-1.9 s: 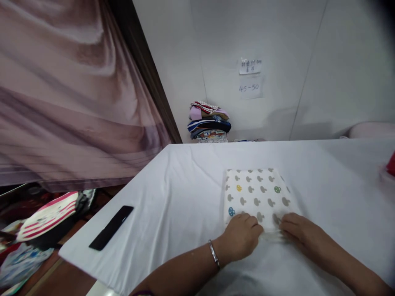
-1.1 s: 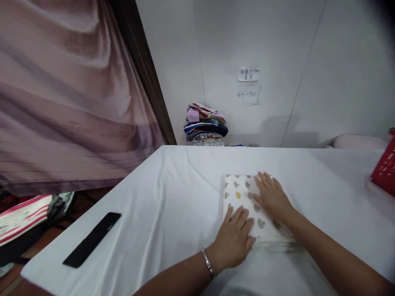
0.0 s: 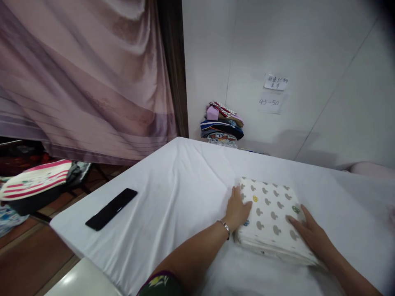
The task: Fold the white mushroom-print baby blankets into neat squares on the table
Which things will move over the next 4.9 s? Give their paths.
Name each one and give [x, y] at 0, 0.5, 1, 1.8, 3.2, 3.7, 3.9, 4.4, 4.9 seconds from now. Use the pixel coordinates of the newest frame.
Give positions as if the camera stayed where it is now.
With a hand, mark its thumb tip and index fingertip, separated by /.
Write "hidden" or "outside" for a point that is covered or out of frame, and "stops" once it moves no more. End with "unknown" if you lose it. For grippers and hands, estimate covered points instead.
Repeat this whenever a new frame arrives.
white mushroom-print baby blanket: [273, 215] [290, 217] [290, 215] [295, 214] [255, 200] [254, 195] [254, 195] [255, 197] [254, 199]
left hand: [251, 202]/[240, 186] [265, 215]/[251, 195] [245, 192]/[246, 186] [263, 190]/[267, 182] [241, 172]/[238, 162] [280, 201]/[273, 193] [278, 212]/[277, 202] [267, 201]/[270, 198] [282, 215]/[278, 206]
right hand: [292, 215]/[301, 205] [313, 215]/[319, 202] [278, 250]/[272, 224] [275, 249]/[271, 221] [289, 235]/[282, 216] [281, 233]/[276, 216] [277, 244]/[274, 220] [276, 247]/[278, 218] [281, 248]/[277, 246]

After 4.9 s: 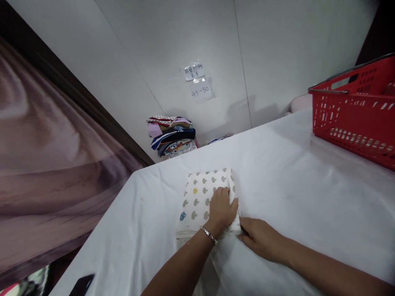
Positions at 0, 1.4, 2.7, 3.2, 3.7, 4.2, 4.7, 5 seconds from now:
left hand: [236, 200]/[232, 192] [191, 178]/[189, 183] [190, 186]/[188, 190] [191, 192]/[187, 196] [188, 195]/[187, 200] [220, 176]/[215, 179] [221, 177]/[220, 178] [222, 176]/[221, 177]
right hand: [241, 236]/[240, 235] [229, 178]/[230, 178] [225, 187]/[227, 184] [223, 198]/[227, 178] [226, 212]/[220, 194] [225, 213]/[218, 202] [225, 203]/[219, 196] [233, 180]/[228, 178]

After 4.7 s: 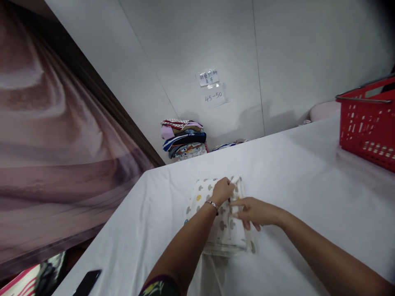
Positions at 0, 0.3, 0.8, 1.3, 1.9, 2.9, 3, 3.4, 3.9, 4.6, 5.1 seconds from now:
left hand: [231, 186]/[230, 187] [232, 185]/[231, 186] [234, 184]/[232, 186] [242, 180]/[237, 176] [234, 176]/[234, 182] [230, 175]/[232, 179] [230, 175]/[232, 180] [231, 176]/[233, 179] [231, 176]/[233, 178] [234, 176]/[236, 174] [233, 175]/[240, 174]
right hand: [236, 216]/[228, 207] [244, 191]/[239, 187] [243, 195]/[238, 190] [242, 194]/[240, 185] [242, 193]/[240, 182] [236, 182]/[235, 180] [237, 182]/[235, 180] [238, 182]/[237, 182] [236, 180]/[236, 182] [239, 179]/[241, 181] [241, 182]/[240, 181]

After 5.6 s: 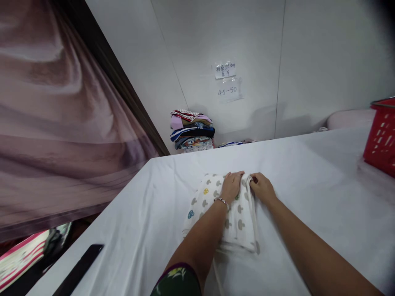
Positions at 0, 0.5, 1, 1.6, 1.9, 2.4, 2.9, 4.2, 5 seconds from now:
left hand: [238, 176]/[246, 172] [242, 177]/[246, 174] [244, 178]/[248, 175] [251, 196]/[248, 180] [266, 224]/[255, 194] [262, 252]/[256, 216] [254, 250]/[252, 216] [260, 249]/[252, 224] [249, 201]/[245, 194]
right hand: [251, 180]/[249, 179] [251, 178]/[249, 178] [254, 179]/[250, 178] [254, 180]/[248, 174] [255, 179]/[248, 174] [254, 180]/[248, 172] [252, 181]/[249, 171] [255, 180]/[250, 170] [253, 186]/[249, 168]

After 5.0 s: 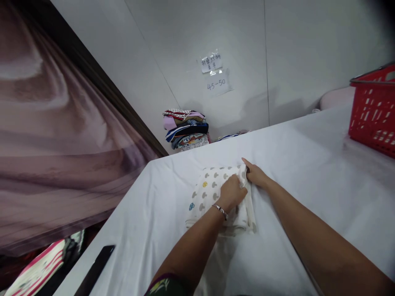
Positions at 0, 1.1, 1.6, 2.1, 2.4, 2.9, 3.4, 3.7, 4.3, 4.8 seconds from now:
right hand: [247, 175]/[242, 158] [250, 185]/[250, 187] [247, 180]/[250, 187] [244, 183]/[250, 190] [246, 178]/[247, 187] [244, 181]/[248, 188] [245, 196]/[249, 199] [246, 195]/[252, 199] [249, 195]/[256, 201] [245, 187]/[249, 192]

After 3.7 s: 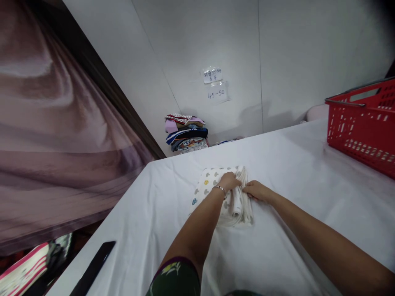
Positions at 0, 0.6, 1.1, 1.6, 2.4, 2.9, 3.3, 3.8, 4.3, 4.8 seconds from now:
left hand: [240, 184]/[236, 182] [238, 184]/[236, 181] [240, 182]/[236, 180] [228, 176]/[224, 169] [229, 177]/[225, 169] [239, 176]/[233, 174] [242, 185]/[238, 183] [237, 184]/[236, 183] stops
right hand: [243, 190]/[248, 194] [246, 191]/[251, 195] [242, 185]/[246, 189] [245, 183]/[248, 189] [245, 179]/[247, 184] [244, 179]/[248, 182] [246, 182]/[246, 186] [242, 187]/[248, 192] stops

